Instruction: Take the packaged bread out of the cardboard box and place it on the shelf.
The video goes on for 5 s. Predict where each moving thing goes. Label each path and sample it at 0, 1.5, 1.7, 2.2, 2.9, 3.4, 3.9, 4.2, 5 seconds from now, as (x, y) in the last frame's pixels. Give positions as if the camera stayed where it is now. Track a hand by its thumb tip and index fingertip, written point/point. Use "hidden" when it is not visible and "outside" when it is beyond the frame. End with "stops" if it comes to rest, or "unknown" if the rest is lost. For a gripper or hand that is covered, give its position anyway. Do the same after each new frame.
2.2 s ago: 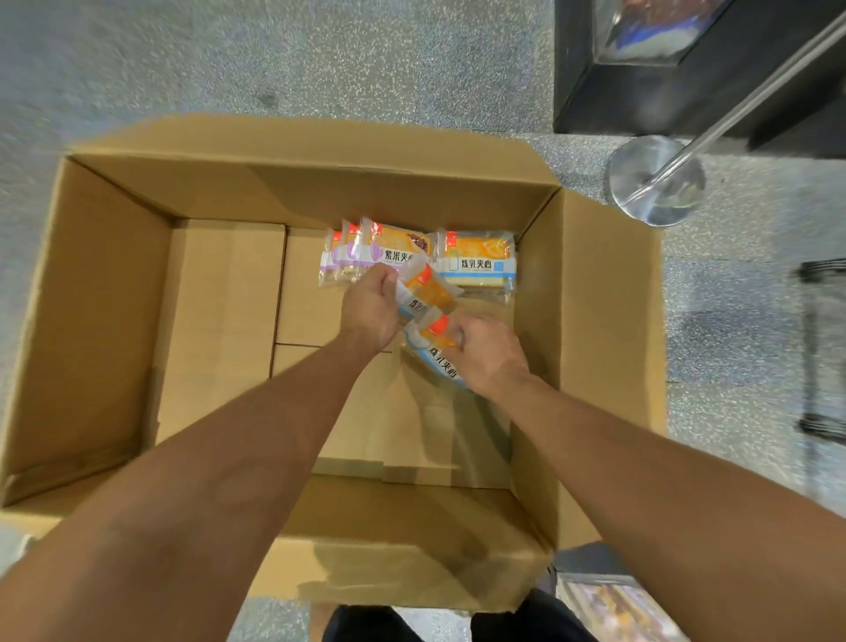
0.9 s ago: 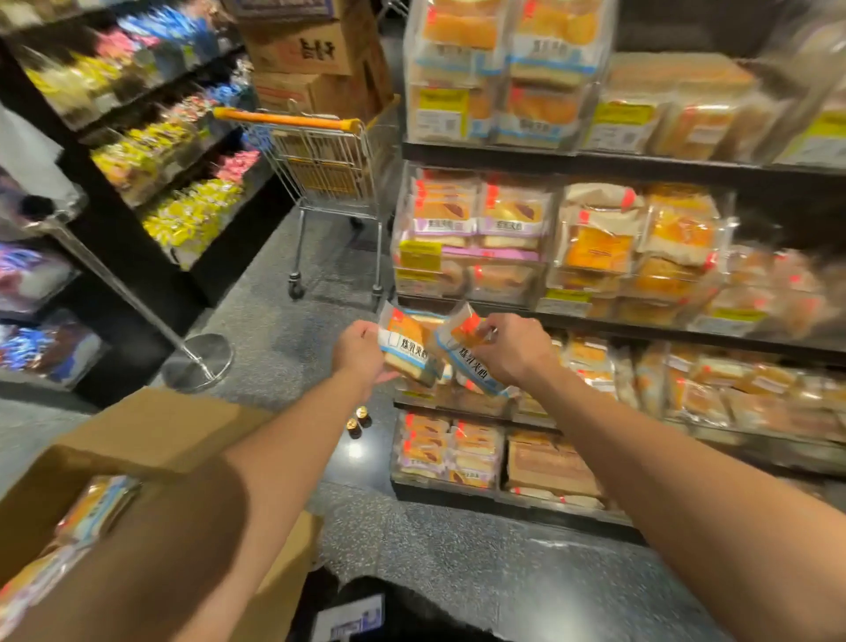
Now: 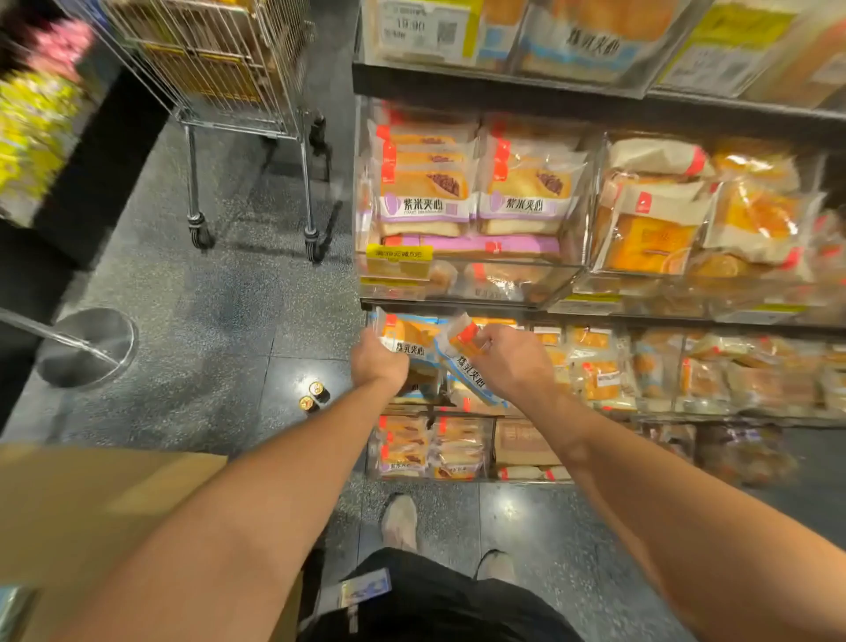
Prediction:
blue-label bread packet: (469, 359) (539, 16) outside outside outside outside outside hidden hidden
left hand: (397, 352)/(376, 339) outside outside outside outside outside (318, 306)/(284, 269) outside/(152, 630) outside
right hand: (477, 351)/(471, 345) outside outside outside outside outside (365, 339)/(352, 297) outside/(196, 591) outside

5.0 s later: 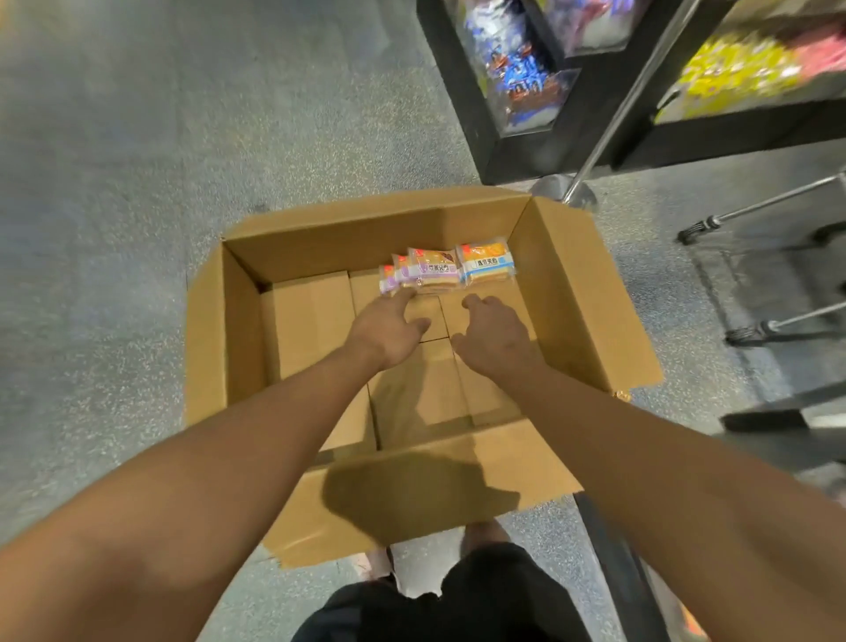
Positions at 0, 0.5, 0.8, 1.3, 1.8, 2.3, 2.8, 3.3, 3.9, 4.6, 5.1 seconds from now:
blue-label bread packet: (485, 261) (485, 261) (485, 261) (486, 312) (491, 343) (573, 383) outside outside outside outside outside
purple-label bread packet: (434, 266) (434, 266) (434, 266) (440, 273) (432, 307) (512, 336) outside outside outside outside outside
left hand: (427, 317)/(413, 289) (444, 273)/(435, 258) (440, 278)/(430, 264) (430, 291)/(429, 272) (424, 324)/(433, 298) (502, 356)/(524, 326) (832, 579)/outside outside outside outside outside
right hand: (454, 336)/(465, 309) (481, 284)/(481, 263) (475, 291)/(478, 267) (483, 307)/(490, 293) (496, 343)/(499, 327) (591, 387)/(600, 364) outside outside outside outside outside

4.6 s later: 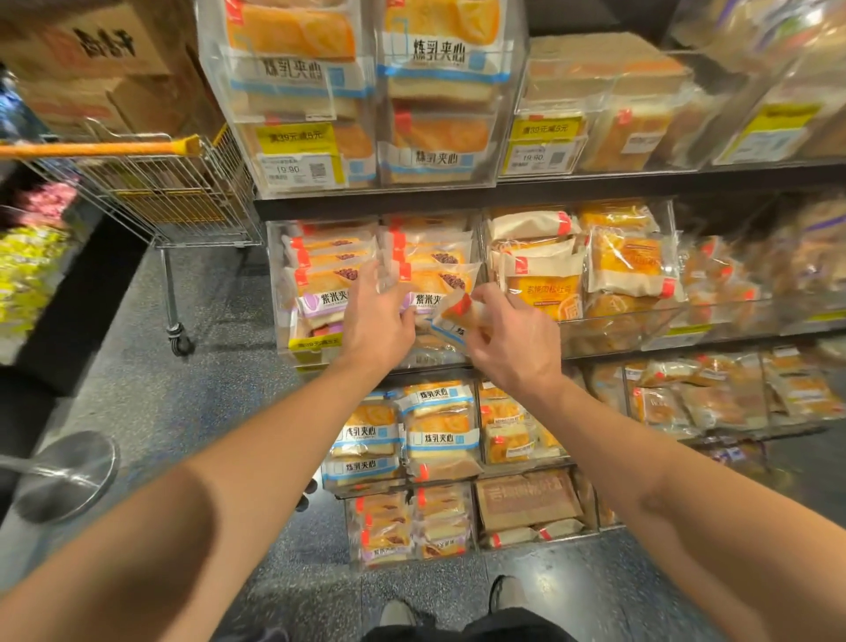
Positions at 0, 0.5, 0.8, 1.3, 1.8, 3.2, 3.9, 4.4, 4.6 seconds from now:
blue-label bread packet: (457, 322) (439, 410) (432, 420) (441, 429) (437, 444) stops
left hand: (408, 305)/(410, 287) (425, 425)/(420, 393) (414, 432)/(415, 428) (411, 439)/(407, 430) (383, 450)/(374, 433) outside outside outside outside
right hand: (476, 325)/(477, 298) (465, 416)/(449, 391) (450, 419)/(433, 399) (467, 440)/(469, 409) (451, 438)/(455, 402) outside outside outside outside

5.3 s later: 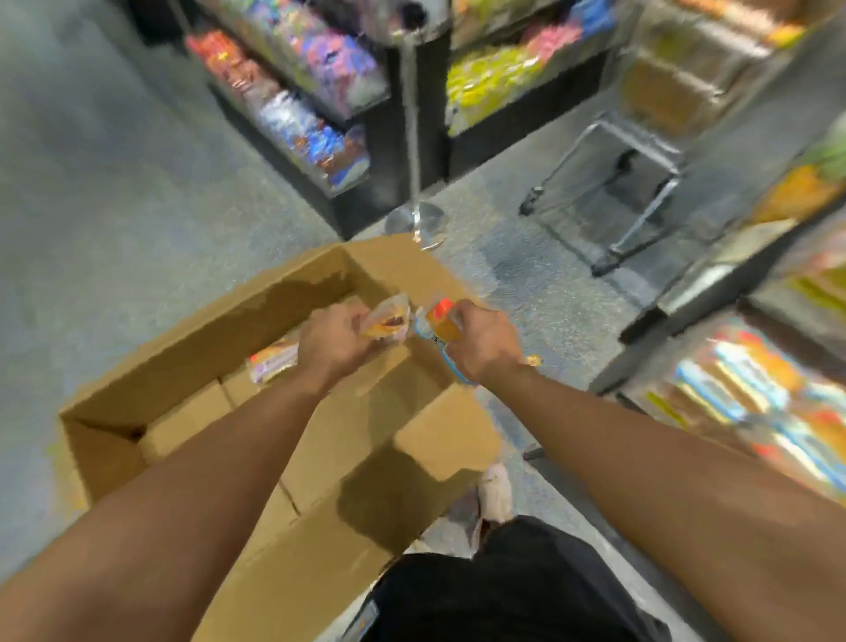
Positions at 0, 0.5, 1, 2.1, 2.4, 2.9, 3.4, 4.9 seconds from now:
blue-label bread packet: (443, 336) (823, 440) outside outside outside (834, 376) (835, 378) (829, 398)
purple-label bread packet: (386, 320) (704, 377) outside outside stops
left hand: (388, 339)/(367, 337) (675, 388)/(685, 371) outside outside (813, 368)/(810, 347) (784, 368)/(773, 353) (786, 369)/(776, 350) (633, 415)/(619, 377)
right hand: (457, 343)/(453, 321) (821, 456)/(827, 429) outside outside (841, 390)/outside (820, 410)/(832, 392) (813, 406)/(825, 392) (670, 429)/(674, 402)

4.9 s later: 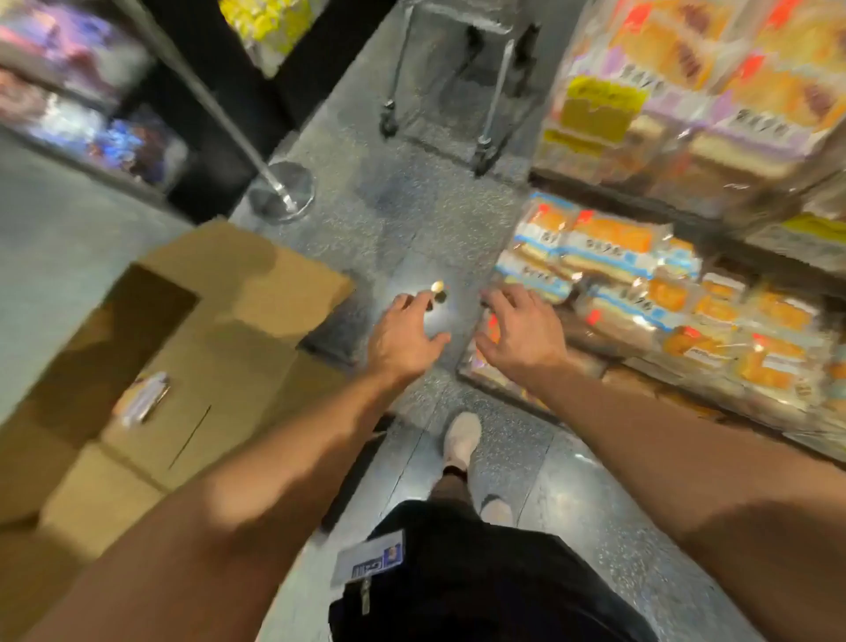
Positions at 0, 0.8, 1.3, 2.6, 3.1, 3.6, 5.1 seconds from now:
purple-label bread packet: (143, 398) (143, 398) (143, 398) (98, 449) (259, 387) (708, 254) (836, 88)
left hand: (447, 333)/(431, 297) (62, 505)/(36, 492) (103, 443)/(89, 434) (77, 466)/(59, 436) (244, 377)/(235, 356) (650, 239)/(687, 214) (648, 156)/(674, 82)
right hand: (480, 337)/(488, 304) (91, 467)/(89, 425) (127, 399)/(134, 371) (139, 458)/(113, 422) (286, 399)/(290, 339) (742, 280)/(769, 219) (732, 168)/(749, 98)

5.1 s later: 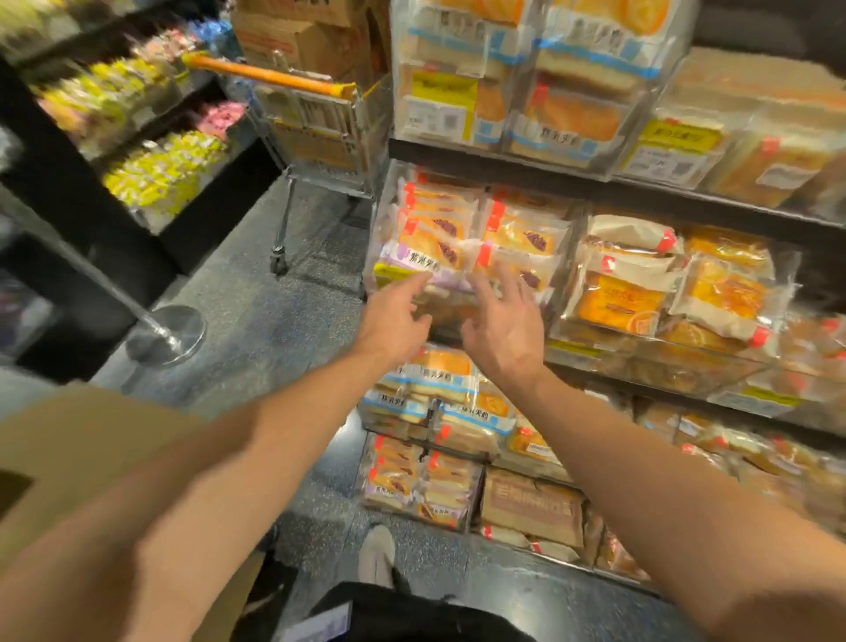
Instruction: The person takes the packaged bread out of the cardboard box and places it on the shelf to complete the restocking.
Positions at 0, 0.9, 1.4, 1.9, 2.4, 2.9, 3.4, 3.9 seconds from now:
large open cardboard box: (86, 490) (86, 490) outside outside outside outside outside outside
left hand: (426, 319)/(430, 272) outside outside outside outside outside unknown
right hand: (477, 325)/(474, 282) outside outside outside outside outside unknown

